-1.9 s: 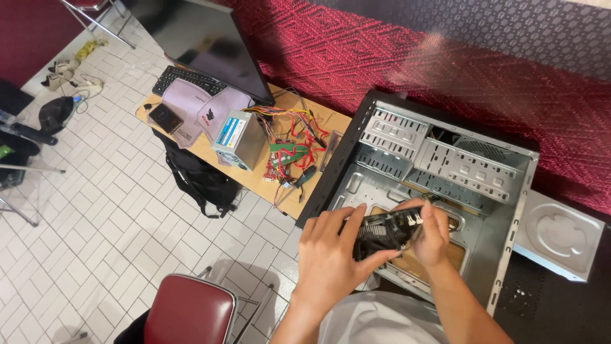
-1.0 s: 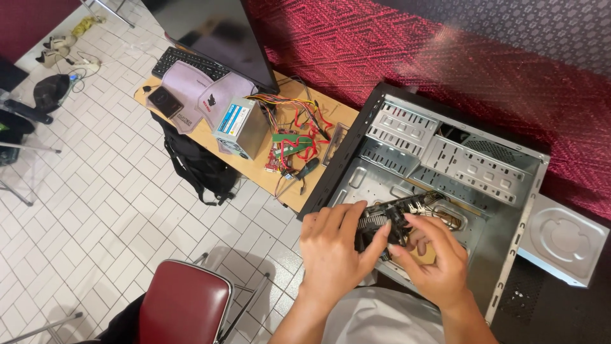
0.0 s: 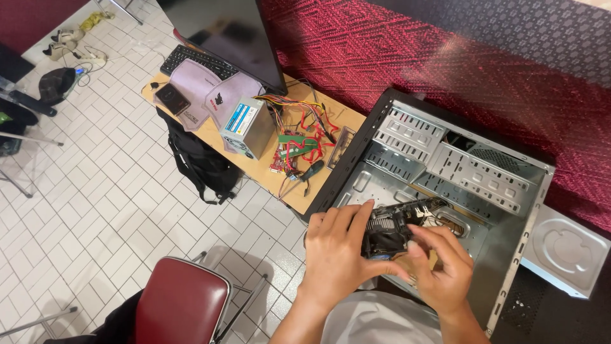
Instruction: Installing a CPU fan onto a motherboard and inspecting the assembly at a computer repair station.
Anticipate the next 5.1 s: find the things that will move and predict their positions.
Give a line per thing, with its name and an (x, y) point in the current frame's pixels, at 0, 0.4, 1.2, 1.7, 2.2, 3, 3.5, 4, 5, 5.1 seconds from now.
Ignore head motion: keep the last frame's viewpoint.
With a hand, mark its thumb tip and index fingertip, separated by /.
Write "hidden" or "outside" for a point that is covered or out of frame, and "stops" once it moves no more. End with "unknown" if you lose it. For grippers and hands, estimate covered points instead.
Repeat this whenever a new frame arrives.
black motherboard with CPU fan: (382, 227) (388, 232) (383, 237) (383, 236) (385, 234) (389, 215) (391, 208) (391, 212) (387, 219) (387, 220)
left hand: (413, 281)/(370, 204) (415, 270)/(383, 207) (399, 256)/(392, 229) (398, 255)/(390, 230) (398, 251)/(389, 225) (402, 221)/(389, 194) (408, 211)/(393, 184) (407, 218)/(394, 192) (395, 222)/(385, 201) (396, 222)/(386, 202)
right hand: (412, 244)/(411, 227) (413, 243)/(418, 226) (415, 241)/(415, 225) (419, 240)/(419, 223) (413, 239)/(413, 223) (408, 225)/(409, 208) (407, 222)/(409, 205) (408, 221)/(408, 206) (393, 247)/(406, 218) (393, 247)/(408, 219)

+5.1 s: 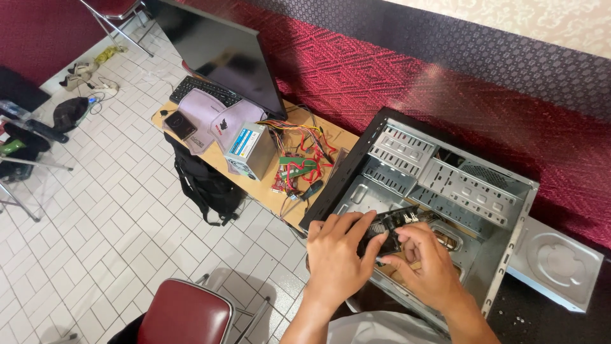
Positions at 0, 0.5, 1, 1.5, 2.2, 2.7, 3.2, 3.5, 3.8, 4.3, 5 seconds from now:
black motherboard with CPU fan: (377, 232) (379, 234) (382, 233) (382, 235) (385, 241) (390, 243) (386, 242) (375, 235) (377, 233) (370, 236) (375, 239)
left hand: (383, 233)/(374, 215) (385, 234)/(375, 216) (391, 234)/(381, 215) (391, 239)/(381, 218) (397, 247)/(382, 227) (400, 247)/(385, 230) (393, 245)/(380, 227) (378, 239)/(364, 221) (380, 237)/(369, 221) (374, 237)/(366, 218) (382, 243)/(367, 225)
right hand: (385, 259)/(398, 232) (404, 249)/(409, 228) (405, 235)/(406, 247) (398, 258)/(419, 218) (384, 274)/(387, 231) (399, 261)/(395, 223) (401, 252)/(395, 225) (388, 269)/(399, 225) (384, 262)/(399, 235) (388, 267)/(397, 235) (398, 243)/(404, 253)

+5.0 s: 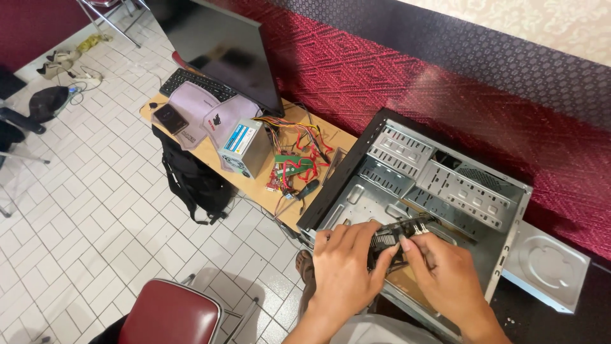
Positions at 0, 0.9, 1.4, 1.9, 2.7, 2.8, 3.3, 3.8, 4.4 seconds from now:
black motherboard with CPU fan: (384, 242) (389, 241) (382, 240) (389, 264) (381, 276) (380, 275) (380, 267) (378, 241) (372, 231)
left hand: (394, 246)/(378, 227) (401, 246)/(384, 229) (390, 243)/(377, 225) (401, 271)/(383, 252) (394, 295)/(379, 276) (394, 295)/(380, 276) (393, 289)/(369, 249) (392, 255)/(367, 223) (377, 234)/(359, 215)
right hand: (405, 246)/(410, 256) (409, 248)/(410, 258) (395, 269)/(410, 236) (404, 298)/(420, 261) (403, 305)/(399, 273) (402, 302)/(399, 272) (402, 285)/(398, 246) (391, 279)/(408, 237) (387, 262)/(423, 189)

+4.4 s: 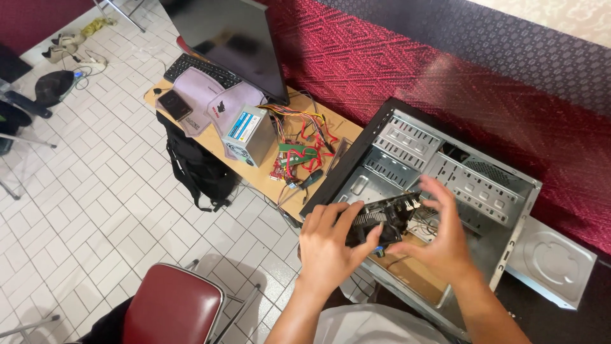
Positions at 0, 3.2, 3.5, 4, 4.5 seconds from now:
black motherboard with CPU fan: (373, 222) (412, 238) (407, 265) (407, 276) (428, 268)
left hand: (379, 225)/(361, 205) (287, 306)/(281, 310) (338, 250)/(330, 222) (418, 286)/(401, 255) (436, 302)/(406, 258)
right hand: (388, 252)/(427, 179) (466, 216)/(438, 201) (448, 238)/(442, 218) (415, 281)/(420, 244) (472, 301)/(474, 244)

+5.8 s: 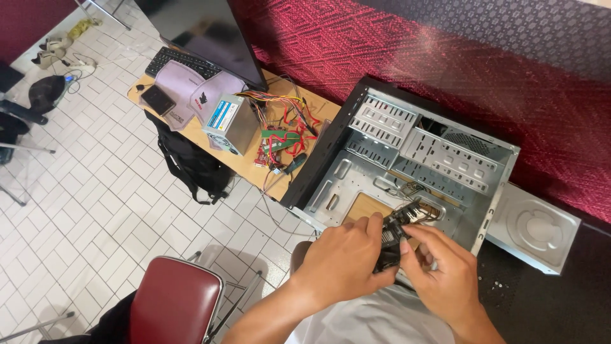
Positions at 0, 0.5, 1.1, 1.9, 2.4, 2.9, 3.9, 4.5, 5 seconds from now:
black motherboard with CPU fan: (388, 237) (388, 233) (389, 235) (393, 233) (396, 232) (388, 226) (384, 221) (382, 214) (394, 225)
left hand: (397, 266)/(372, 236) (397, 261)/(371, 231) (392, 264)/(375, 228) (396, 261)/(380, 220) (395, 259)/(382, 223) (391, 254)/(373, 219) (388, 250)/(378, 201) (387, 237)/(374, 202) (392, 253)/(382, 213)
right hand: (405, 244)/(404, 230) (406, 241)/(405, 225) (405, 241)/(396, 229) (407, 239)/(405, 228) (407, 237)/(403, 224) (403, 247)/(407, 228) (397, 225)/(397, 223) (397, 214)/(406, 206) (394, 236)/(403, 209)

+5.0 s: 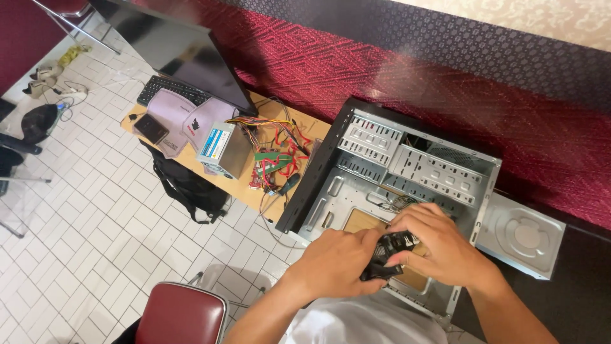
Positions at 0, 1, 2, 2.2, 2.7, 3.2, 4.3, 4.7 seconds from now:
black motherboard with CPU fan: (384, 253) (435, 212) (407, 210) (397, 223) (376, 215) (381, 216) (379, 212) (379, 209)
left hand: (383, 281)/(371, 242) (377, 255)/(379, 253) (374, 224)/(354, 207) (373, 227)/(372, 222) (369, 249)/(367, 261) (376, 253)/(370, 258) (371, 248)/(363, 246) (367, 244)/(363, 241)
right hand: (384, 263)/(391, 236) (454, 224)/(451, 223) (433, 209)/(433, 199) (427, 219)/(428, 203) (394, 252)/(401, 245) (396, 253)/(398, 259) (397, 246)/(395, 242) (391, 247)/(397, 242)

